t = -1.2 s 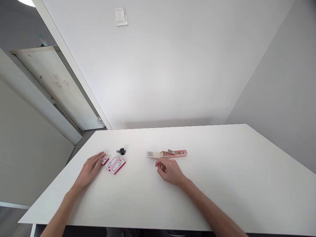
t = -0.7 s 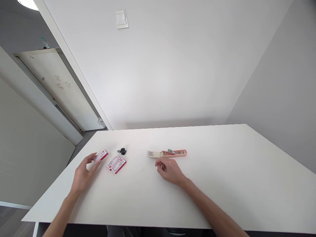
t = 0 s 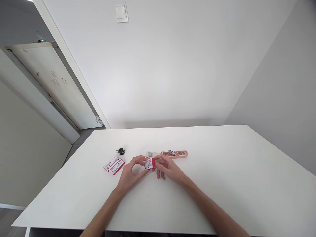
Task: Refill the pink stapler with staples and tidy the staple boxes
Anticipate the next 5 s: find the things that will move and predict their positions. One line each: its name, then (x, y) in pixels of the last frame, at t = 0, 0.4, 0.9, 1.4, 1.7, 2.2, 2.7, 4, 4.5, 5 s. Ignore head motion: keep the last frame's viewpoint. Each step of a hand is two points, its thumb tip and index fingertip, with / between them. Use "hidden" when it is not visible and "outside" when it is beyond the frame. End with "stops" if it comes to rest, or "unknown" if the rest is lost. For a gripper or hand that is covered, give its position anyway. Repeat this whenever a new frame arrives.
red and white staple box: (150, 164) (151, 166) (150, 168) (109, 152) (93, 151) (98, 165) stops
red and white staple box: (117, 167) (117, 167) (117, 167) (117, 167) (117, 167) (117, 167) (130, 175) (151, 168) (148, 172) (146, 174)
left hand: (148, 169)/(146, 158) (150, 171)/(149, 162) (150, 174)/(147, 162) (106, 154)/(113, 151) (89, 156)/(88, 151) (101, 165)/(97, 158) (129, 179)/(133, 171) (141, 174)/(143, 165) (143, 176)/(149, 167) (138, 172)/(146, 167)
right hand: (156, 163)/(153, 161) (156, 165)/(153, 162) (158, 167)/(154, 164) (156, 163)/(154, 163) (156, 166)/(153, 165) (155, 167)/(153, 167) (155, 167)/(153, 168) (159, 164)/(155, 164) (157, 168)/(154, 169) (155, 171)/(152, 173)

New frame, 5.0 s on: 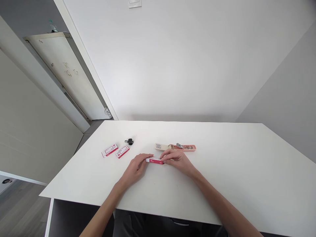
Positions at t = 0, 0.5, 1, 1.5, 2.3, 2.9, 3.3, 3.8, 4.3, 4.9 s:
pink stapler: (176, 147) (176, 147) (176, 147) (176, 147) (176, 147) (176, 147) (176, 147) (176, 147) (175, 146) (169, 142)
red and white staple box: (156, 161) (157, 157) (158, 157) (157, 163) (134, 147) (129, 150) stops
strip of metal staples: hidden (151, 168) (151, 168) (151, 168) (151, 168) (151, 168) (151, 169) (157, 164) (163, 158) (165, 151)
left hand: (146, 160)/(153, 156) (151, 164)/(153, 156) (148, 160)/(149, 163) (152, 165)/(152, 167) (139, 157)/(142, 152) (134, 156)/(139, 151) (142, 160)/(147, 156) (151, 151)/(153, 144) (160, 150)/(160, 146) (157, 147)/(156, 143)
right hand: (163, 160)/(160, 162) (166, 155)/(164, 156) (169, 151)/(164, 151) (164, 156)/(160, 156) (161, 162)/(158, 159) (160, 167)/(156, 165) (155, 177)/(150, 171) (158, 167)/(156, 170) (164, 153)/(162, 157) (168, 151)/(165, 150)

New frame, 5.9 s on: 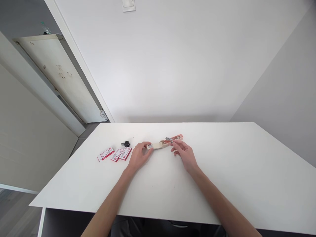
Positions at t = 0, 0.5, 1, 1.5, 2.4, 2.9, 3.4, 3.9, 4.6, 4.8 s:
pink stapler: (165, 143) (167, 147) (167, 147) (167, 148) (167, 148) (167, 147) (167, 145) (165, 149) stops
left hand: (152, 148)/(151, 145) (151, 149)/(153, 144) (151, 149)/(153, 144) (152, 150)/(153, 144) (152, 150)/(154, 144) (152, 150)/(153, 145) (152, 150)/(152, 145) (158, 156)/(158, 150) stops
right hand: (174, 143)/(172, 142) (174, 144)/(173, 142) (175, 145)/(171, 143) (175, 145)/(171, 144) (174, 146)/(171, 145) (176, 145)/(173, 142) (183, 139)/(186, 135) (169, 148)/(167, 144) (165, 153)/(162, 149) (165, 153)/(163, 148)

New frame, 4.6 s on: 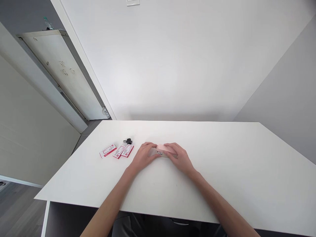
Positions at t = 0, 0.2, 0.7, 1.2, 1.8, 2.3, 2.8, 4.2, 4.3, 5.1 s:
pink stapler: (165, 149) (166, 149) (167, 147) (167, 147) (169, 147) (174, 146) (179, 152) (184, 163) stops
red and white staple box: (119, 151) (119, 151) (119, 151) (119, 151) (119, 151) (118, 152) (142, 156) (166, 162) (169, 160) (176, 164)
red and white staple box: (128, 151) (128, 151) (128, 151) (128, 151) (128, 151) (128, 150) (161, 157) (177, 165) (177, 165) hidden
left hand: (161, 155)/(158, 148) (159, 154)/(158, 147) (150, 147)/(152, 144) (152, 148)/(154, 148) (149, 147)/(152, 145) (135, 161)/(130, 151) (163, 176)/(163, 160) (168, 171)/(168, 148) (171, 170)/(170, 147) (175, 176)/(171, 150)
right hand: (167, 151)/(164, 146) (167, 151)/(166, 146) (169, 150)/(168, 145) (169, 150)/(168, 146) (170, 152)/(170, 140) (173, 153)/(174, 138) (178, 158)/(180, 140) (189, 172)/(190, 159) stops

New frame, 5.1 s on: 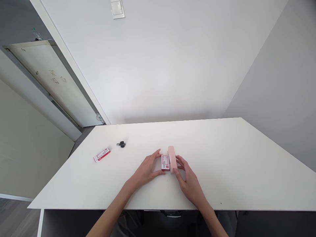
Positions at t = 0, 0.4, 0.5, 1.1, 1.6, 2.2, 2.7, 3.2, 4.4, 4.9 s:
pink stapler: (172, 159) (172, 159) (172, 159) (172, 160) (173, 160) (174, 158) (173, 159) (172, 159) (172, 158) (184, 155)
red and white staple box: (103, 155) (103, 155) (103, 155) (120, 161) (139, 164) (167, 162) (166, 163) (166, 163) (166, 163) (179, 161)
black-headed keys: (121, 144) (121, 144) (121, 144) (121, 144) (121, 144) (121, 144) (121, 144) (126, 143) (164, 152) (176, 150)
left hand: (165, 173)/(161, 150) (158, 171)/(154, 151) (145, 164)/(141, 148) (124, 166)/(120, 156) (139, 170)/(139, 159) (167, 171)/(167, 151) (159, 163)/(157, 147) (135, 152)/(130, 143) (160, 151)/(163, 147) (170, 149)/(174, 145)
right hand: (176, 169)/(177, 156) (177, 168)/(178, 156) (178, 168)/(178, 157) (178, 168)/(178, 157) (177, 168)/(178, 157) (177, 168)/(178, 157) (177, 168)/(178, 158) (176, 169)/(177, 158) (176, 168)/(177, 158) (187, 163)/(188, 155)

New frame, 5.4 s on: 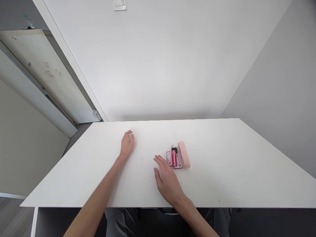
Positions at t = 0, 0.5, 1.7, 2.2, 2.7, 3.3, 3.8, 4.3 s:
red and white staple box: (169, 157) (169, 157) (169, 157) (169, 157) (155, 162) (176, 160) stops
left hand: (133, 135)/(133, 132) (134, 139)/(136, 136) (135, 139)/(137, 137) stops
right hand: (157, 170)/(153, 159) (164, 167)/(159, 153) (174, 166)/(168, 154) (175, 168)/(172, 160) (155, 170)/(153, 160) (178, 166)/(173, 156) (176, 169)/(170, 161) (175, 167)/(170, 163)

